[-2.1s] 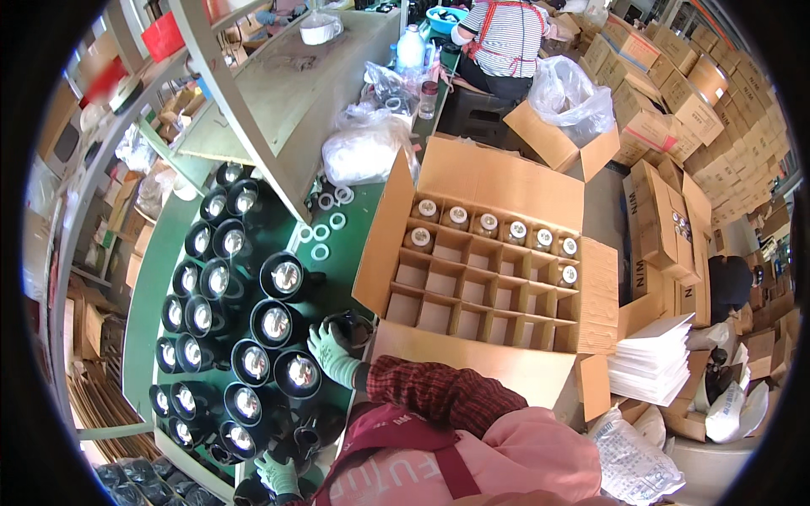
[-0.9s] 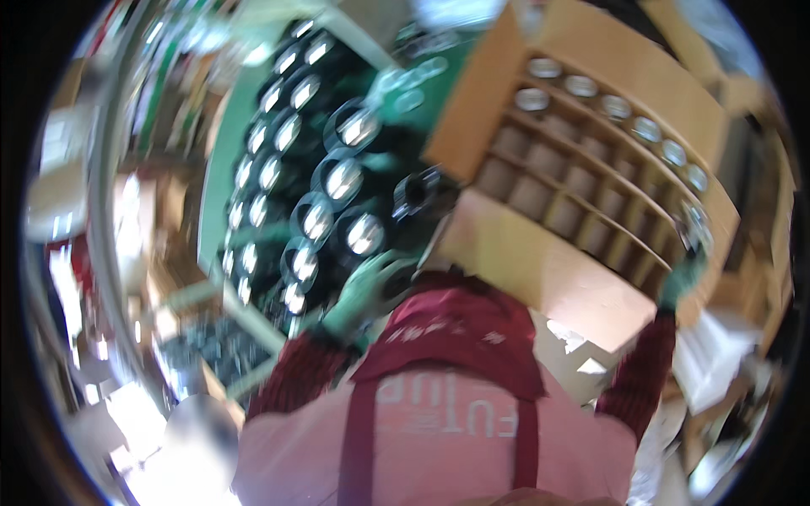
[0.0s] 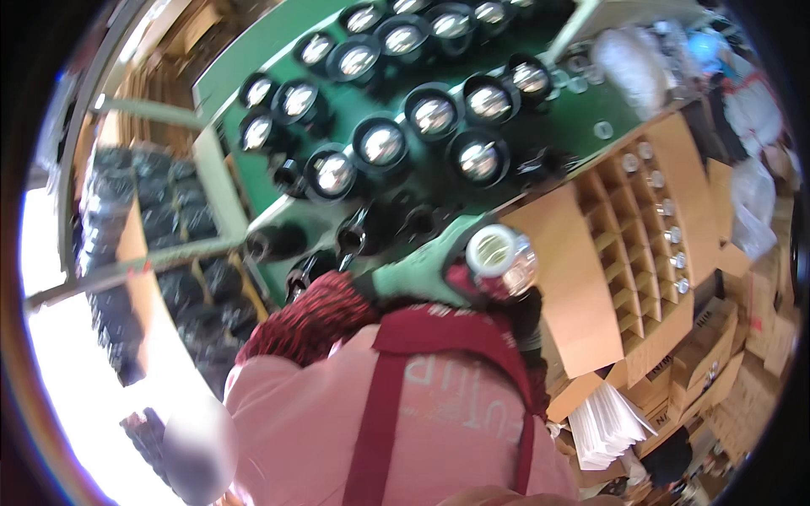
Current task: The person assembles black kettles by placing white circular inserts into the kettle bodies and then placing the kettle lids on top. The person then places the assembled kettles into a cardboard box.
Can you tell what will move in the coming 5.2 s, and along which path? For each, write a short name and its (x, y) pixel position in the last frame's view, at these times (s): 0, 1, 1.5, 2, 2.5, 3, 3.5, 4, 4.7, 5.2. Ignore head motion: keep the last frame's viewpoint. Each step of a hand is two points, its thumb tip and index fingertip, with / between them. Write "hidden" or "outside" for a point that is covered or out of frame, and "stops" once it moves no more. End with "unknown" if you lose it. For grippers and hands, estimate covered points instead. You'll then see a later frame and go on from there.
silver glass liner with white ring: (502, 259) (508, 277) hidden hidden hidden hidden (419, 197) stops
silver glass liner with white ring: (666, 207) (666, 207) (666, 207) (666, 207) (666, 207) (666, 207) (666, 207) (666, 207) (665, 237) (643, 249)
black kettle body: (418, 220) (424, 227) (468, 272) (460, 266) (460, 270) (439, 240) (416, 202) (414, 191) stops
left hand: (472, 307)/(487, 214) (385, 197)/(402, 181) (403, 267)/(430, 227) (397, 268)/(424, 212) (409, 266)/(433, 217) (410, 243)/(415, 208) (364, 261)/(372, 222) (389, 248)/(384, 211) (453, 254)/(468, 236) (572, 272)/(594, 229)
right hand: (514, 296)/(509, 274) (500, 305)/(506, 303) (511, 290)/(511, 275) (509, 285)/(508, 269) (512, 283)/(510, 265) (492, 286)/(503, 247) (433, 235)/(430, 227) (518, 229)/(522, 214) (652, 236)/(657, 239) (642, 275)/(649, 265)

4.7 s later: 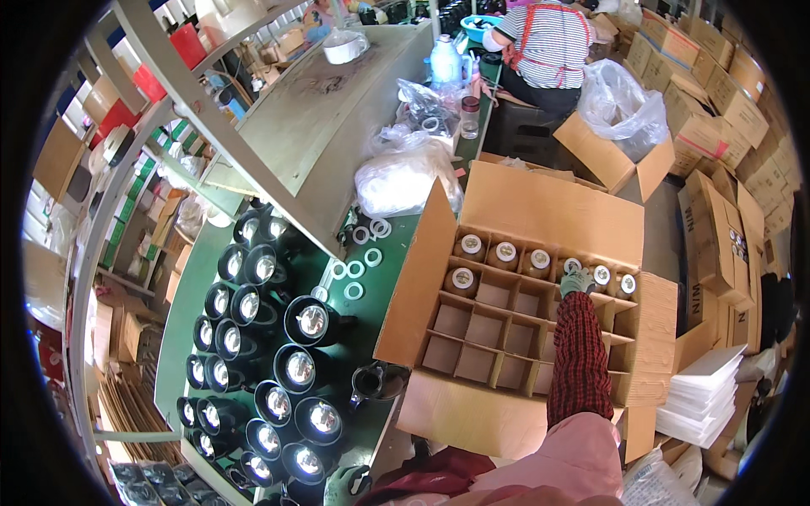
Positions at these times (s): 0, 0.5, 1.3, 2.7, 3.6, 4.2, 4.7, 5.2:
silver glass liner with white ring: (572, 268) (495, 386) (408, 500) hidden hidden (344, 360) stops
black kettle body: (377, 382) (377, 382) (375, 377) (416, 483) (408, 440) (349, 356) (345, 365) (345, 365)
left hand: (362, 485)/(361, 469) (438, 462)/(422, 424) (377, 402)/(357, 370) (364, 481)/(375, 449) (387, 451)/(390, 436) (375, 459)/(352, 440) (400, 461)/(392, 445) (403, 469)/(396, 455)
right hand: (565, 276)/(573, 270) (549, 369)/(552, 351) (445, 478)/(449, 442) unknown

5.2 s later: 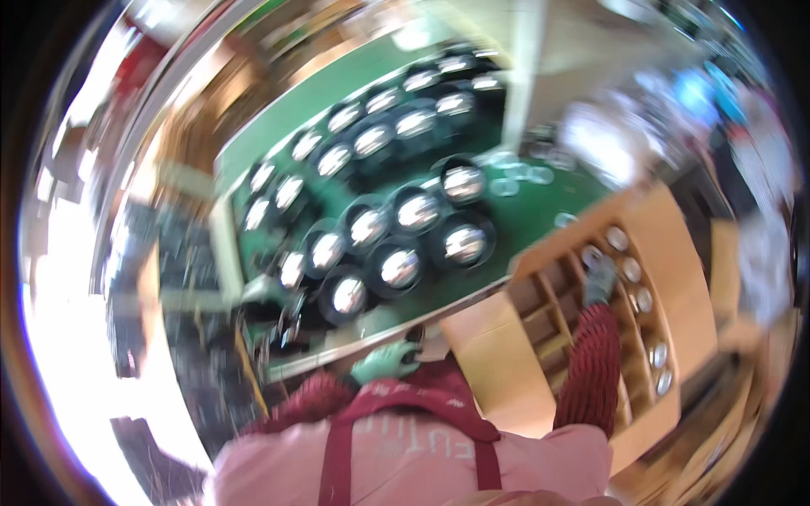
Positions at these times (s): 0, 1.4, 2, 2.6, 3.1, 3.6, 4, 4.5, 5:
silver glass liner with white ring: (591, 258) (297, 336) (301, 340) hidden hidden (257, 296) (260, 300) (262, 305) (218, 271)
black kettle body: (266, 263) (266, 263) (255, 273) (229, 331) (232, 309) (265, 296) (260, 305) (268, 306) (225, 273)
black kettle with silver liner: (292, 268) (292, 268) (292, 268) (292, 268) (292, 268) (292, 268) (292, 268) (294, 271) (215, 234)
left hand: (416, 366)/(420, 350) (239, 324)/(234, 279) (244, 270)/(244, 255) (216, 330)/(222, 310) (249, 312)/(250, 285) (255, 330)/(250, 312) (281, 299)/(283, 283) (289, 289)/(295, 286) (225, 251)/(226, 241)
right hand: (590, 269)/(592, 263) (314, 363)/(319, 335) (322, 365)/(324, 350) (259, 337)/(269, 310) (239, 338)/(234, 322) (288, 318)/(281, 311) (284, 334)/(280, 320) (342, 363)/(343, 352) (333, 357)/(332, 344)

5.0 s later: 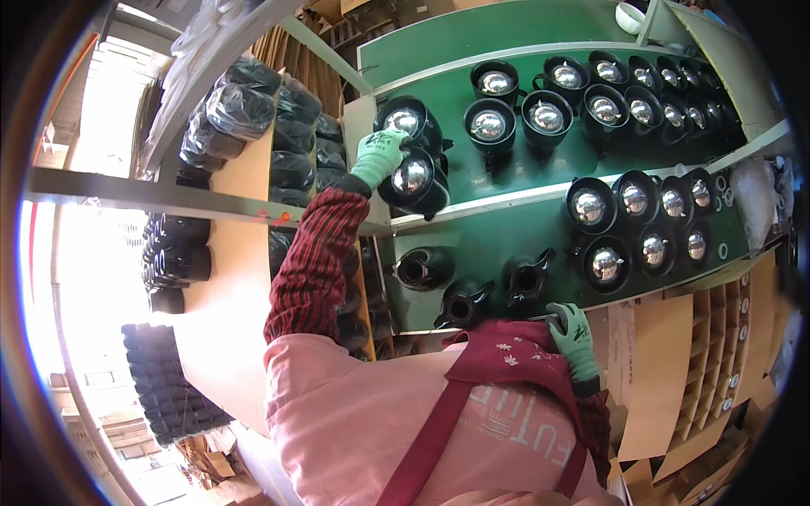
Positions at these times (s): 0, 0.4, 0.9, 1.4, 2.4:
silver glass liner with white ring: (409, 177) (436, 135) (460, 137) (507, 152) (507, 152)
black kettle body: (414, 182) (439, 142) (457, 140) (501, 156) (501, 156)
black kettle with silver liner: (406, 125) (442, 95) (450, 95) stops
black kettle body: (526, 281) (526, 281) (528, 259) (592, 288) (593, 291)
left hand: (407, 153)/(410, 140) (437, 122)/(439, 109) (452, 166)/(458, 144) (565, 276)/(587, 264) (632, 349)/(644, 338)
right hand: (549, 323)/(552, 307) (548, 314)/(563, 291) (524, 272)/(540, 260) (654, 332)/(653, 324) (734, 348)/(742, 347)

